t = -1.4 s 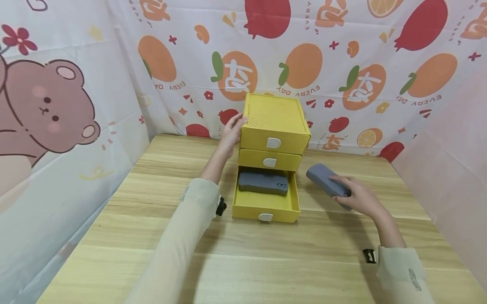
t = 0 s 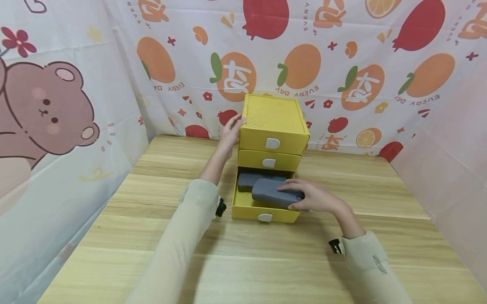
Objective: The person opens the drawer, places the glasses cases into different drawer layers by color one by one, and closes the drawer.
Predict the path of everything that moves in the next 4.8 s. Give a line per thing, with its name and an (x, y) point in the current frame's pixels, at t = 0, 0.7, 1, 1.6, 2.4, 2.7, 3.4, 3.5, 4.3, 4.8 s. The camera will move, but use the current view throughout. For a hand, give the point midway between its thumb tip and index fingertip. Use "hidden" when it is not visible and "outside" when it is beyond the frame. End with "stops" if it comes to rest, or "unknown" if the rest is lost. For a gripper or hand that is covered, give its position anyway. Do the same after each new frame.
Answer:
gray glasses case: (277, 193) (269, 198) stops
right hand: (272, 200) (260, 200) (257, 200) (258, 200) (255, 198) (250, 214) (247, 225) (247, 225) (247, 223) (247, 219)

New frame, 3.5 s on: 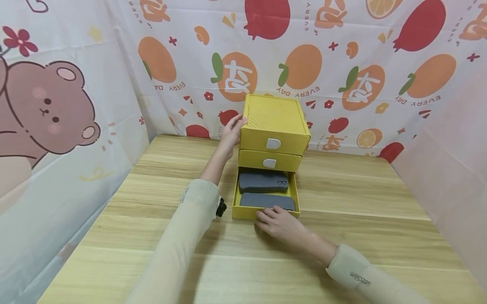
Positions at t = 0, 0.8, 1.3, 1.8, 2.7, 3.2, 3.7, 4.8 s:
gray glasses case: (267, 202) (267, 202) (267, 198) (268, 192) (268, 182) (268, 178) (267, 174) hidden
yellow drawer with white handle: (266, 203) (265, 203) (266, 200) (266, 195) (266, 186) (267, 183) (266, 181) (267, 177)
right hand: (247, 225) (248, 223) (248, 219) (249, 213) (250, 201) (252, 197) (251, 191) (249, 186)

